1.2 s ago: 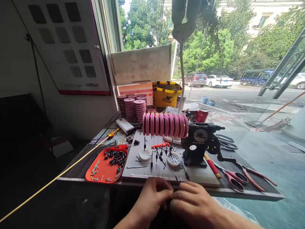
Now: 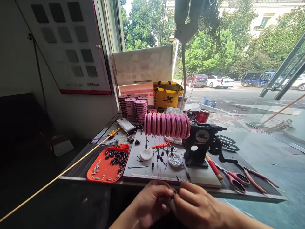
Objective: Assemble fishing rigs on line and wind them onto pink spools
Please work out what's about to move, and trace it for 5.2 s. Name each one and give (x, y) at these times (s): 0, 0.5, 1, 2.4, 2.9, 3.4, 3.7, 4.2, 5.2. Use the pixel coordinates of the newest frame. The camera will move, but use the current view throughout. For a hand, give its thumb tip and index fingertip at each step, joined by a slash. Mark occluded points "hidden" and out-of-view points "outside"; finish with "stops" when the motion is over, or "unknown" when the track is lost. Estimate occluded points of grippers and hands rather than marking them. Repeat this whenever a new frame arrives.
thin fishing line with small rig fittings: (174, 193) (171, 178) (174, 192) (175, 193) (165, 180) (173, 195) (173, 194) (173, 196) (178, 203)
left hand: (173, 195)/(170, 191) (169, 195)/(179, 193) (171, 195)/(169, 190) (171, 196)/(170, 191) (168, 192)/(174, 190) (170, 196)/(171, 194) (171, 197)/(171, 195) (171, 198)/(171, 196) (177, 206)/(176, 203)
right hand: (177, 208)/(174, 212) (169, 172)/(170, 177) (177, 207)/(175, 210) (176, 208)/(174, 209) (165, 178)/(171, 181) (176, 207)/(176, 211) (172, 209)/(170, 212) (174, 207)/(179, 216) (184, 212)/(186, 220)

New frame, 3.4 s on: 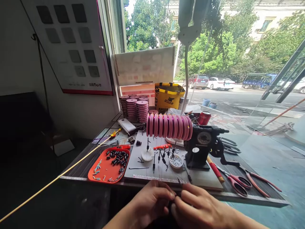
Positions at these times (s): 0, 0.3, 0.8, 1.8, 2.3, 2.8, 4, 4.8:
thin fishing line with small rig fittings: (175, 196) (175, 195) (175, 197) (180, 204) (178, 201) (172, 189) (170, 182) (177, 201)
left hand: (172, 197)/(173, 195) (173, 198)/(173, 196) (173, 199)/(173, 197) (179, 207)/(178, 204) (176, 202)/(178, 206) (177, 190)/(174, 203) (167, 195)/(177, 189) (174, 203)/(172, 197)
right hand: (178, 208)/(178, 212) (174, 210)/(172, 213) (177, 208)/(181, 217) (186, 213)/(188, 221) (182, 220)/outside (174, 193)/(178, 197) (168, 180)/(174, 182) (183, 216)/(181, 219)

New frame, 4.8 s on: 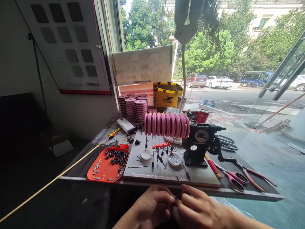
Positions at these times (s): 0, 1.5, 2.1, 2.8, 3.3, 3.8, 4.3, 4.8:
thin fishing line with small rig fittings: (175, 199) (166, 183) (184, 203) (188, 207) (190, 204) (189, 204) (186, 204) (185, 205)
left hand: (172, 201)/(170, 195) (168, 196)/(175, 196) (183, 204)/(178, 199) (192, 207)/(188, 212) (192, 213)/(188, 211) (190, 208)/(185, 209) (184, 212)/(184, 211) (176, 218)/(182, 211)
right hand: (181, 213)/(179, 216) (165, 181)/(172, 185) (198, 214)/(188, 214) (198, 219)/(196, 228) (201, 204)/(211, 214) (202, 201)/(210, 210) (192, 198)/(200, 203) (192, 204)/(194, 209)

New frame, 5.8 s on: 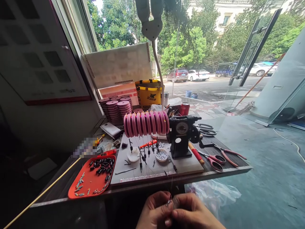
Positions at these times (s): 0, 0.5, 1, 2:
thin fishing line with small rig fittings: (170, 201) (172, 197) (168, 191) (147, 191)
left hand: (172, 203)/(169, 201) (176, 205)/(174, 202) (170, 192)/(168, 199) (133, 191)/(137, 188)
right hand: (174, 214)/(172, 220) (182, 176)/(181, 187) (179, 178)/(179, 187) (158, 196)/(155, 191)

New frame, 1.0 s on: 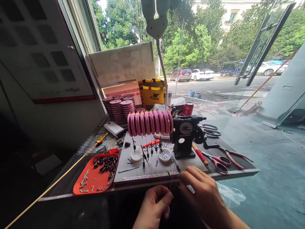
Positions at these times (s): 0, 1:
thin fishing line with small rig fittings: (171, 191) (150, 190)
left hand: (173, 192)/(170, 199) (137, 189)/(140, 186)
right hand: (183, 178)/(182, 187) (161, 195)/(158, 190)

